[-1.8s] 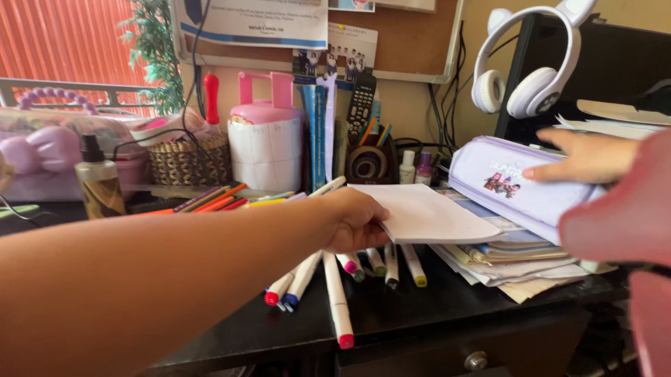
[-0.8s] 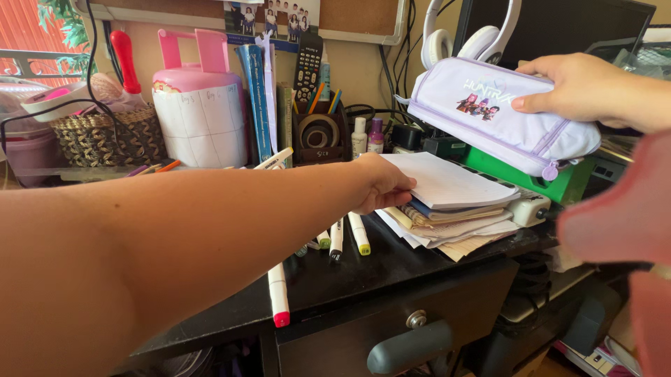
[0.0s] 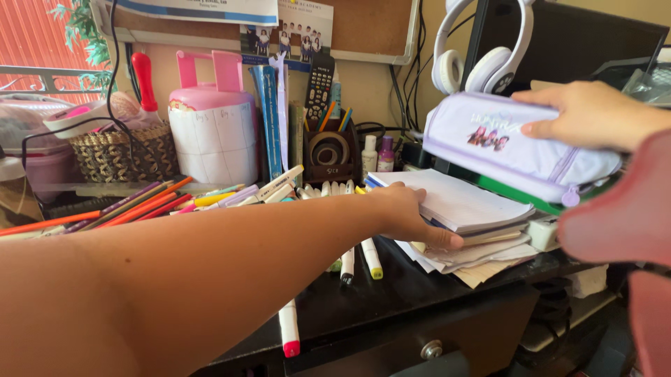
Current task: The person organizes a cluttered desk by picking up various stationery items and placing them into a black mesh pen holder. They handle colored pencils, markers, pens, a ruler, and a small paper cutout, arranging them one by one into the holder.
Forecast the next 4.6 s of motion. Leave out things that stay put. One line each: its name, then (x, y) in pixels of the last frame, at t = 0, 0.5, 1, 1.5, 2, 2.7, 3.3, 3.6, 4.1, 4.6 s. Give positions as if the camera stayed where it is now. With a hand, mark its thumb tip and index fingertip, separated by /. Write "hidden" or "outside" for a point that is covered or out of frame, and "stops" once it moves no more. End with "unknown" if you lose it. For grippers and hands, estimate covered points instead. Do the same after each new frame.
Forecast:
white paper pad: (453, 199) (376, 194) stops
lavender pencil case: (514, 145) (460, 167) (413, 161) stops
small white paper: hidden outside outside outside (312, 163) (398, 188) hidden hidden hidden hidden
teal wet wipes pack: hidden hidden (162, 273) (162, 273) (162, 273) (175, 270) (151, 275) (169, 280) (174, 214) (129, 125)
left hand: (455, 249)/(418, 197) (341, 207)/(337, 182) (10, 276)/outside outside (122, 290)/(102, 204) (141, 305)/(139, 271) (141, 230)/(143, 228) (131, 291)/(141, 269) (119, 197)/(123, 192) outside/(16, 126)
right hand: (526, 133)/(519, 100) (481, 163)/(476, 121) (323, 216)/(315, 192) (187, 221)/(181, 181) (347, 161)/(343, 138) (408, 202)/(402, 185) (161, 373)/(133, 332) (183, 327)/(193, 272) (209, 271)/(203, 209) (224, 272)/(210, 245)

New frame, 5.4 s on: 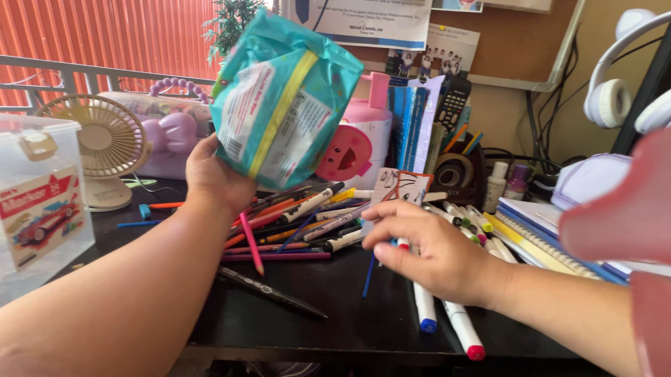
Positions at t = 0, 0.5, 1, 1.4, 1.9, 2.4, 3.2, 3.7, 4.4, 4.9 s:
teal wet wipes pack: (285, 102) (328, 186) (371, 173) (362, 175) (373, 165) (385, 146) (218, 79) (239, 98) (229, 94) (229, 94)
spray bottle with black nozzle: (226, 168) (226, 168) (226, 168) (226, 168) (226, 168) (226, 168) (226, 168) (226, 168) (226, 168) (233, 127)
left hand: (220, 131)/(245, 114) (256, 91)/(307, 119) (364, 163)/(364, 155) (372, 181)/(359, 184) (373, 156)/(371, 146) (319, 132)/(321, 141) (201, 73)/(211, 75) (224, 96)/(233, 100) (224, 128)/(210, 123) (247, 142)/(216, 120)
right hand: (382, 252)/(372, 250) (393, 176)/(378, 163) (459, 175)/(438, 154) (465, 171)/(411, 149) (404, 193)/(414, 128) (445, 167)/(417, 151) (424, 169)/(410, 164) (412, 182)/(397, 176) (428, 198)/(409, 188) (468, 215)/(444, 205)

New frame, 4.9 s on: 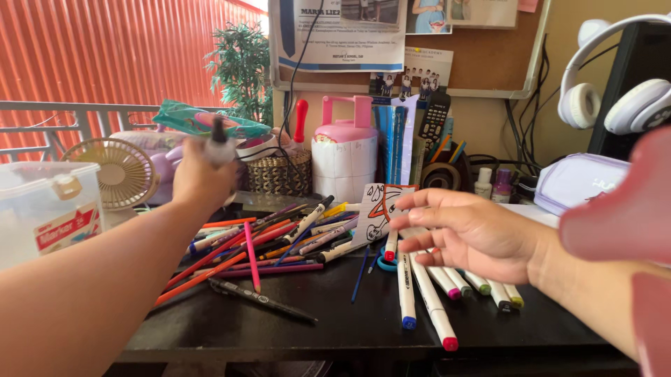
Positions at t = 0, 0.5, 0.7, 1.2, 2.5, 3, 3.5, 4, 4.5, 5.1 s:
spray bottle with black nozzle: (218, 155) (402, 138) (439, 145) (517, 161) (502, 185) stops
black mesh pen holder: hidden hidden hidden hidden hidden (494, 110) (434, 136) (350, 247) (327, 275) (326, 271)
black pen: (263, 301) (263, 301) (263, 301) (263, 301) (263, 301) (263, 301) (263, 301) (263, 301) (259, 307) (227, 209)
left hand: (236, 164)/(207, 147) (419, 155)/(402, 113) (446, 169)/(428, 117) (403, 152)/(396, 130) (345, 174)/(344, 162) (355, 188)/(349, 173) (343, 210)/(326, 186) (279, 292)/(289, 262) (245, 309)/(248, 294) (215, 223)/(212, 215)
right hand: (415, 214)/(400, 208) (432, 139)/(416, 131) (444, 136)/(434, 143) (515, 151)/(528, 149) (467, 206)/(485, 154) (497, 108)/(507, 94) (464, 132)/(464, 110) (373, 244)/(368, 199) (341, 273)/(341, 220) (338, 281)/(353, 211)

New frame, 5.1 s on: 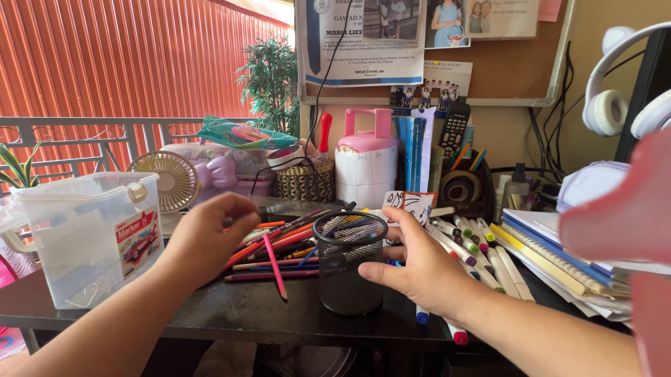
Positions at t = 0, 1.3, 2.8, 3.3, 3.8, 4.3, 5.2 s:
black pen: (267, 209) (309, 169) (339, 253) stops
thin blue paintbrush: (382, 267) (382, 267) (382, 267) (392, 259) (399, 268) (398, 299) hidden
left hand: (258, 221)/(254, 214) (282, 201)/(287, 181) (316, 200)/(301, 177) (280, 180)/(275, 180) (272, 144)/(275, 157) (273, 156)/(277, 164) (301, 189)/(294, 185)
right hand: (362, 270)/(374, 212) (365, 306)/(380, 250) (396, 256)/(389, 248) (412, 306)/(384, 295) (418, 327)/(407, 315) (426, 363)/(426, 338) (430, 275)/(425, 264)

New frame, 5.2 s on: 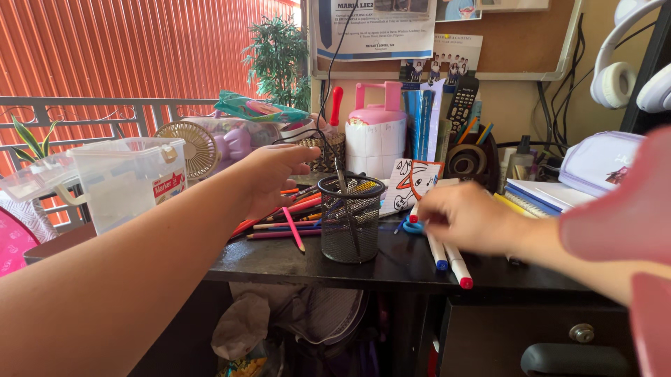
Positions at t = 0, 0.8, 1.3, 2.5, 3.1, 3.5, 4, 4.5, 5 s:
thin blue paintbrush: hidden (363, 172) (364, 192) stops
thin blue paintbrush: (401, 224) (401, 224) (401, 224) (408, 142) (343, 120) (319, 161) (334, 195) stops
thin blue paintbrush: hidden hidden hidden hidden hidden hidden hidden (233, 206) (318, 133)
left hand: (316, 151)/(309, 151) (307, 160)/(312, 158) (291, 163)/(294, 167) (284, 140)/(289, 144) (302, 109)/(300, 105) (299, 127)/(297, 124) (303, 166)/(303, 161) (329, 220)/(317, 216) (290, 136)/(284, 143)
right hand: (429, 227)/(425, 218) (383, 146)/(371, 139) (395, 145)/(384, 134) (414, 124)/(415, 123) (384, 121)/(382, 125) (391, 140)/(384, 141) (392, 163)/(383, 163) (411, 166)/(402, 171) (421, 165)/(410, 170)

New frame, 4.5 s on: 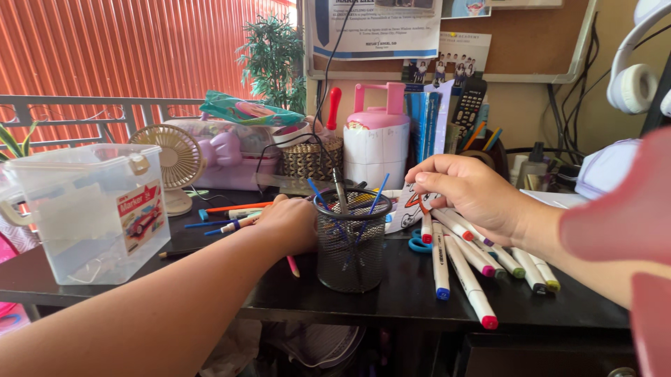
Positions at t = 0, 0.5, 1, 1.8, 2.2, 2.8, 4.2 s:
thin blue paintbrush: (369, 215) (369, 215) (369, 215) (369, 215) (369, 215) (369, 215) (358, 226)
thin blue paintbrush: (329, 212) (329, 212) (329, 212) (329, 212) (329, 212) (340, 228) (359, 221)
thin blue paintbrush: (208, 224) (308, 137) (299, 115) (400, 152) (392, 161) (377, 206) (362, 216)
left hand: (321, 239)/(308, 233) (275, 142)/(267, 150) (249, 99)/(245, 81) (359, 117)/(358, 113) (335, 170)/(339, 165) (323, 190)/(322, 188) (372, 183)/(355, 181)
right hand: (421, 178)/(408, 184) (433, 177)/(419, 182) (437, 175)/(425, 177) (387, 137)/(381, 140) (392, 145)/(382, 153) (376, 190)/(373, 175) (379, 185)/(376, 179)

